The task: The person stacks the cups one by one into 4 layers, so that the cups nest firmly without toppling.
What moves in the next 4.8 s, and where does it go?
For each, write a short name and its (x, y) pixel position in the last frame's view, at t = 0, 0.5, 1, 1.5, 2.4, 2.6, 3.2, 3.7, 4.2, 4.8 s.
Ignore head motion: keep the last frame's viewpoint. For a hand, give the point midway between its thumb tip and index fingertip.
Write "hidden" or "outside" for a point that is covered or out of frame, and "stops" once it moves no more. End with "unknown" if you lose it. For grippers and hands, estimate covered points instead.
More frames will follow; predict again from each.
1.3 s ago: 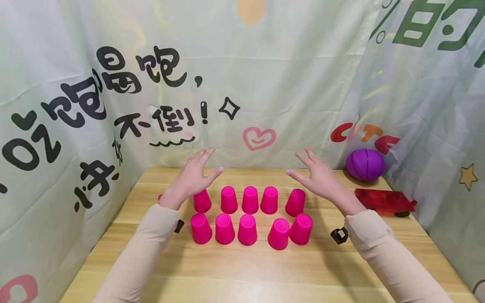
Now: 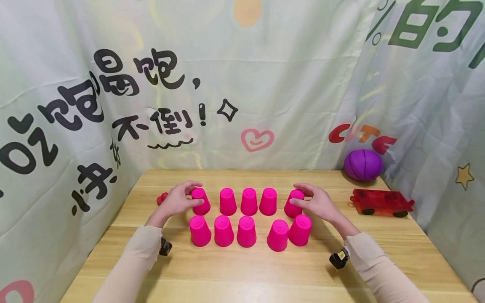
pink plastic cup: (201, 201) (204, 193) (218, 173) (233, 168) (240, 175) stops
pink plastic cup: (294, 203) (294, 203) (294, 203) (294, 203) (296, 203) (295, 201) (295, 189) (279, 172) (265, 169) (260, 175)
left hand: (205, 193) (208, 186) (223, 167) (239, 162) (246, 169) (247, 170) (246, 166) (227, 158) (215, 180) (204, 206)
right hand: (298, 193) (297, 195) (297, 196) (298, 196) (300, 197) (299, 195) (299, 183) (283, 165) (268, 162) (262, 168)

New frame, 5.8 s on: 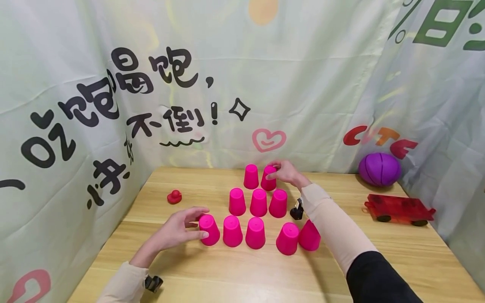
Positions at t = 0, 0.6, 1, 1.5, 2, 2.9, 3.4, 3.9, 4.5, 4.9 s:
pink plastic cup: (209, 230) (209, 230) (206, 211) (216, 183) (226, 175) (234, 176) stops
pink plastic cup: (309, 236) (309, 236) (309, 236) (309, 236) (309, 236) (312, 235) (311, 234) (311, 232) (306, 199) (297, 184)
left hand: (212, 224) (213, 226) (211, 207) (222, 177) (231, 168) (240, 172) (240, 172) (239, 171) (224, 173) (225, 182)
right hand: (271, 172) (275, 168) (289, 171) (306, 192) (314, 216) (314, 234) (315, 235) (316, 231) (310, 199) (301, 184)

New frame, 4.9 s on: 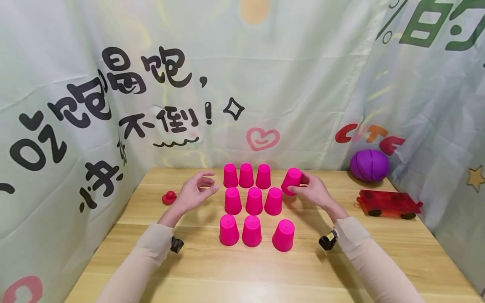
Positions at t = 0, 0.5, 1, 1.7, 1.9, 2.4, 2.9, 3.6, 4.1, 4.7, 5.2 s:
pink plastic cup: (291, 182) (285, 179) (282, 178) stops
pink plastic cup: (229, 230) (229, 230) (229, 230) (229, 230) (229, 230) (230, 230) (228, 227) (233, 189) (234, 164) (236, 160) (238, 159)
left hand: (220, 181) (227, 200) (231, 214) (234, 225) (234, 226) (235, 227) (233, 223) (238, 184) (240, 160) (242, 155) (242, 154)
right hand: (295, 181) (289, 179) (285, 178) (283, 179) (283, 179) (283, 178) (286, 177) (298, 184) (296, 207) (288, 229) (288, 234)

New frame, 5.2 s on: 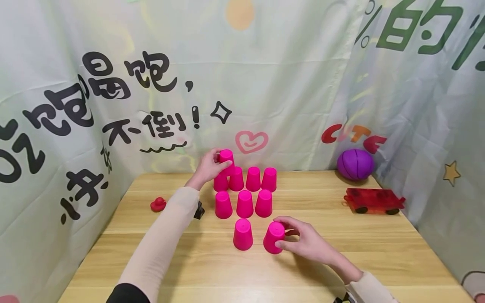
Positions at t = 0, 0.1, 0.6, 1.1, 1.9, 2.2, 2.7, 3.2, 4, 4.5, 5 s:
pink plastic cup: (274, 237) (274, 238) (274, 237) (275, 235) (280, 182) (274, 170) (269, 164) (267, 163) stops
pink plastic cup: (224, 205) (224, 205) (224, 205) (224, 205) (224, 205) (224, 205) (224, 205) (221, 204) (223, 204) (223, 204) (225, 189)
left hand: (231, 157) (231, 156) (231, 156) (230, 156) (218, 162) (219, 176) (221, 191) (224, 199) (227, 200) (227, 201) (230, 185)
right hand: (278, 235) (278, 235) (278, 235) (278, 232) (284, 177) (279, 165) (274, 158) (271, 157) (270, 156) (273, 153) (286, 160)

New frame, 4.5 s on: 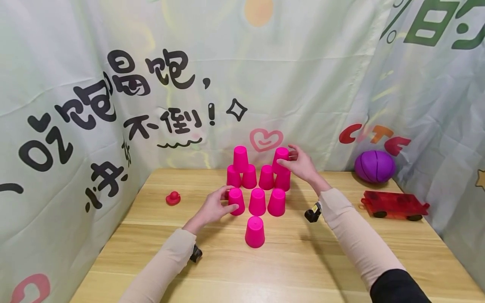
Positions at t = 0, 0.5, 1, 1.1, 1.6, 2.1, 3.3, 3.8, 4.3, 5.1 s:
pink plastic cup: (236, 201) (239, 186) (252, 171) (254, 167) (260, 162) stops
pink plastic cup: (277, 202) (277, 202) (277, 202) (277, 202) (277, 202) (277, 202) (276, 202) (279, 193) (282, 163) (276, 141)
left hand: (240, 198) (244, 183) (257, 167) (260, 164) (265, 158) (266, 156) (267, 150) (262, 147) (251, 185) (257, 217)
right hand: (288, 152) (302, 159) (298, 184) (296, 188) (286, 203) (283, 202) (281, 202) (283, 193) (284, 164) (278, 141)

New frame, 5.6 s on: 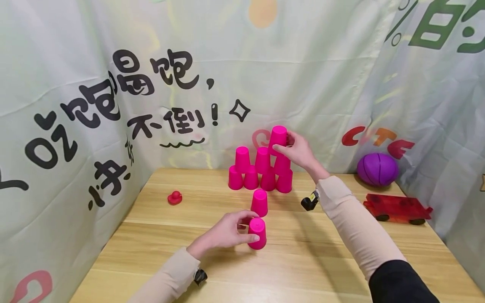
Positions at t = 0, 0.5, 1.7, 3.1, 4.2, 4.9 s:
pink plastic cup: (257, 233) (257, 233) (256, 232) (249, 162) (253, 137) (254, 138)
left hand: (263, 229) (264, 233) (263, 233) (257, 162) (260, 137) (261, 140)
right hand: (281, 141) (280, 141) (284, 137) (278, 187) (267, 203) (265, 205)

